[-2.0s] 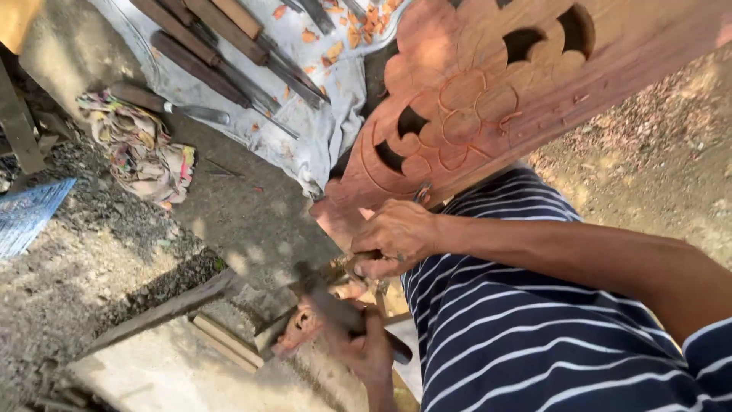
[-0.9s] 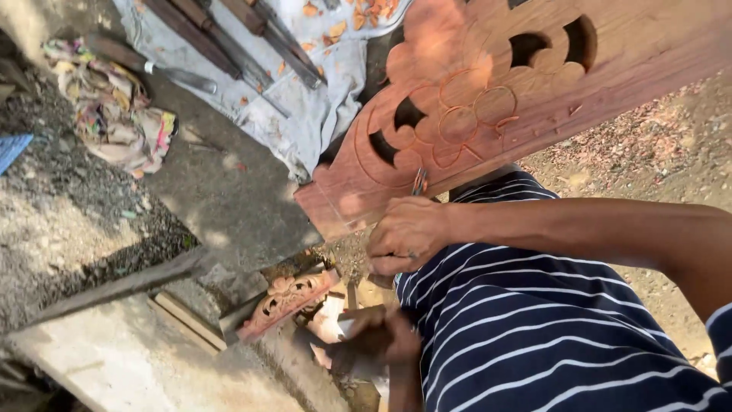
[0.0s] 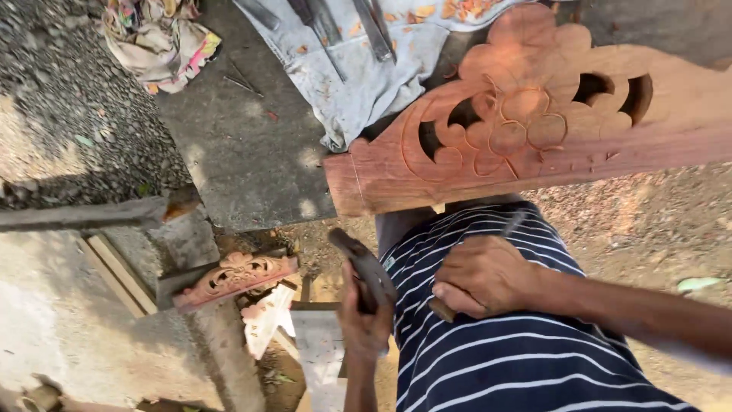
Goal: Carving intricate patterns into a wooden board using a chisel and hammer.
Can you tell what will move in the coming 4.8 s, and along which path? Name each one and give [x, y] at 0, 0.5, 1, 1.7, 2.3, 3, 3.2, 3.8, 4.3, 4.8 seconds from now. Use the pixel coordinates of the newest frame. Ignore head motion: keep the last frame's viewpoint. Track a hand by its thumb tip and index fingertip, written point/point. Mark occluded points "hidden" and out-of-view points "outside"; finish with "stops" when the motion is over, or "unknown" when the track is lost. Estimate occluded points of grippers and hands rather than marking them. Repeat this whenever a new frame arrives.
claw hammer with dark handle: [366, 275] [248, 189] [243, 180] [247, 172] [252, 177] [311, 114] [341, 125] [396, 57] [474, 100] [484, 115]
wooden-handled carving chisel: [475, 269] hidden hidden hidden [393, 139] [439, 130] [440, 132] [443, 131] [431, 144] [432, 143]
left hand: [386, 294]/[349, 263] [259, 210]/[225, 177] [258, 200]/[229, 163] [258, 195]/[234, 157] [264, 186]/[243, 138] [327, 141]/[319, 38] [350, 153]/[365, 47] [409, 84]/outside [439, 60]/[482, 33] [430, 119]/[502, 87]
right hand: [438, 294]/[450, 286] [595, 276]/[558, 215] unknown

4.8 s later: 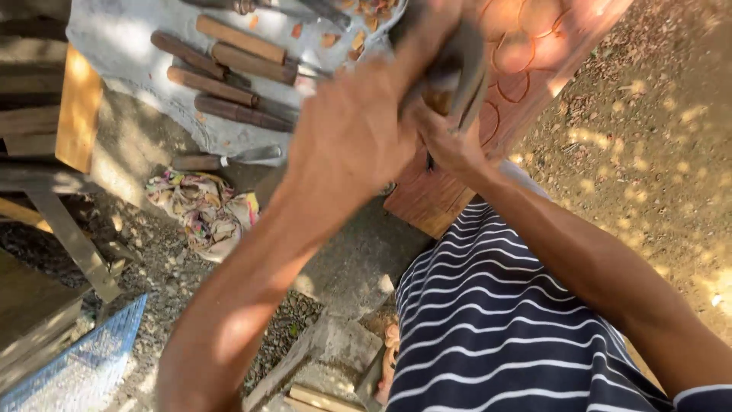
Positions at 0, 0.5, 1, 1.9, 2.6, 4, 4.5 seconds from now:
claw hammer with dark handle: [446, 69] [474, 39] [402, 141] [225, 227] [245, 164] [299, 268] [245, 329]
wooden-handled carving chisel: [435, 124] [440, 121] [445, 172] [338, 164] [343, 159] [325, 231] [295, 225]
left hand: [411, 112]/[438, 38] [429, 77]/[424, 32] [394, 155]/[404, 89] [254, 244]/[158, 198] [267, 198]/[240, 149] [264, 292]/[235, 271] [266, 321]/[209, 313]
right hand: [411, 104]/[419, 86] [422, 96]/[433, 104] [417, 159]/[419, 153] [310, 164]/[317, 165] [315, 162]/[333, 165] [318, 252]/[326, 226] [286, 245]/[274, 221]

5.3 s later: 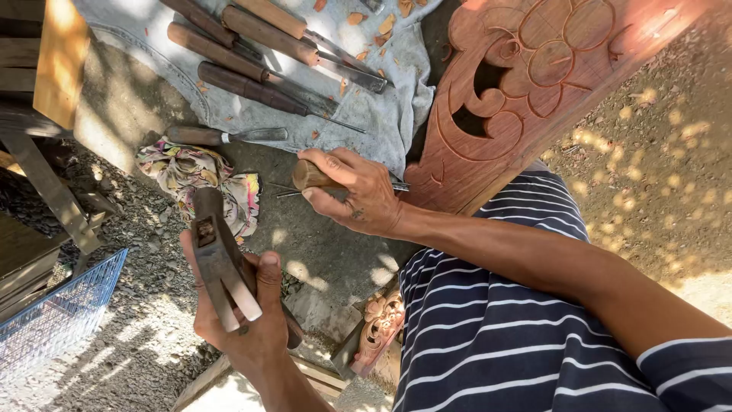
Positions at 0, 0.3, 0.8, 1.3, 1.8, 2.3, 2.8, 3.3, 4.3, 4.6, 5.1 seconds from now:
claw hammer with dark handle: [229, 269] [207, 260] [304, 228] [196, 263] [307, 236] [259, 292] [299, 280] [335, 275] [360, 284] [326, 275] [340, 246]
wooden-handled carving chisel: [341, 179] [341, 183] [349, 192] [346, 188] [355, 198] [353, 208] [358, 214] [364, 212] [368, 214] [416, 263] [441, 260]
left hand: [273, 253]/[199, 234] [270, 235]/[190, 224] [290, 220]/[252, 197] [259, 244]/[233, 231] [293, 242]/[250, 231] [301, 259]/[266, 256] [319, 269]/[286, 264] [325, 286]/[311, 294] [368, 284]/[327, 285] [337, 272]/[297, 263] [357, 257]/[324, 211]
right hand: [310, 192]/[301, 151] [313, 198]/[303, 157] [319, 201]/[307, 164] [323, 206]/[306, 177] [328, 216]/[307, 189] [330, 228]/[310, 208] [335, 239]/[316, 217] [351, 252]/[327, 239] [370, 255]/[355, 250] [398, 288]/[390, 265] [412, 272]/[412, 241]

